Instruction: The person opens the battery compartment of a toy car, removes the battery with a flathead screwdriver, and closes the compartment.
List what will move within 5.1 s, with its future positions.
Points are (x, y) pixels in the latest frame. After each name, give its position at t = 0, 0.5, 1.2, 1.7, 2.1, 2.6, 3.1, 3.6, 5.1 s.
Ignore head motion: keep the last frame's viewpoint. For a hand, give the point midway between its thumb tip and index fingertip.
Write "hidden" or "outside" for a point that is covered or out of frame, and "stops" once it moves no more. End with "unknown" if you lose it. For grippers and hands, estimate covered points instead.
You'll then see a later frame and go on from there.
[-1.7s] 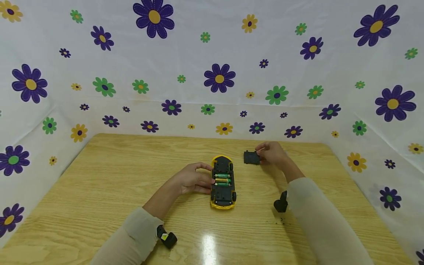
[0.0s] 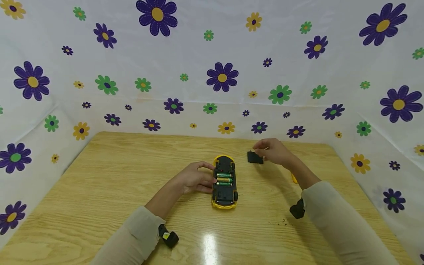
yellow-handled screwdriver: (293, 177) (293, 177) (293, 177) (293, 177) (291, 170) (292, 169) (283, 160) (273, 157) (248, 165)
right hand: (255, 149) (266, 152) (277, 154) (285, 157) (290, 163) (288, 167) (280, 161) (273, 156) (245, 167)

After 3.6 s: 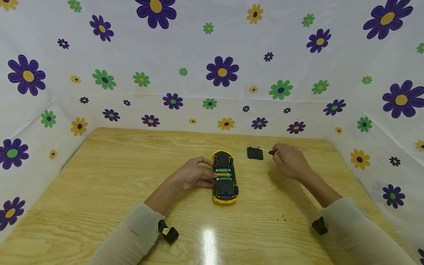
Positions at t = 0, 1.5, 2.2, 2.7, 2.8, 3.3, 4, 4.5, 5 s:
yellow-handled screwdriver: (275, 153) (249, 161) (252, 165) (250, 163) (250, 163) (246, 163) (243, 165) (249, 164) (250, 163)
right hand: (273, 152) (245, 163) stops

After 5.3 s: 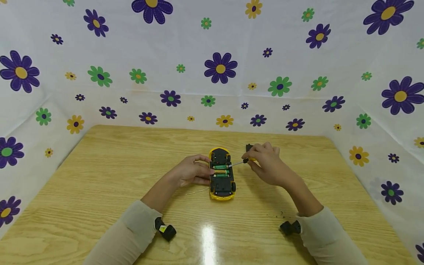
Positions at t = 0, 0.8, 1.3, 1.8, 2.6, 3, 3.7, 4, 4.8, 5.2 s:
yellow-handled screwdriver: (249, 160) (245, 164) (243, 166) (249, 163) (251, 165) (251, 164) (250, 163) (249, 165) (239, 169) (240, 169)

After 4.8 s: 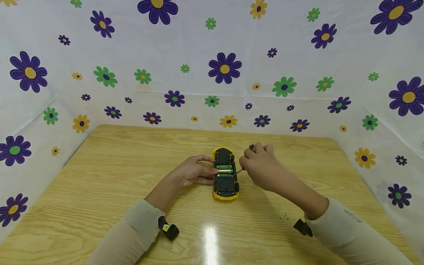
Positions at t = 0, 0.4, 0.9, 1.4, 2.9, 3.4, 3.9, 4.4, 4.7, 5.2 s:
yellow-handled screwdriver: (242, 169) (243, 170) (254, 170) (253, 171) (277, 160) (290, 160) (290, 164) (291, 164) (283, 163) (283, 163)
right hand: (247, 166) (246, 167) (251, 172) (251, 172) (275, 159) (284, 154) (287, 156) (288, 156) (288, 153) (269, 151)

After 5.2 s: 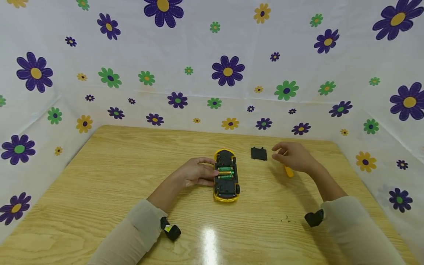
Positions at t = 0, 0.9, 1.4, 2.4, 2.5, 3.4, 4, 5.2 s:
green AA battery: (225, 169) (225, 169) (225, 169) (225, 169) (225, 169) (225, 170) (224, 170) (254, 159)
right hand: (271, 153) (235, 165) (229, 170) (227, 169) (228, 169) (227, 170) (228, 171) (254, 161)

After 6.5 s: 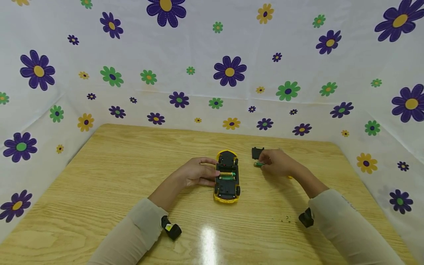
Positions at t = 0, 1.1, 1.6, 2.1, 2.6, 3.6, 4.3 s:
gold and green AA battery: (227, 174) (227, 174) (226, 174) (225, 174) (224, 174) (226, 172) (244, 167)
right hand: (260, 164) (237, 165) (229, 171) (226, 174) (225, 174) (228, 173) (244, 167)

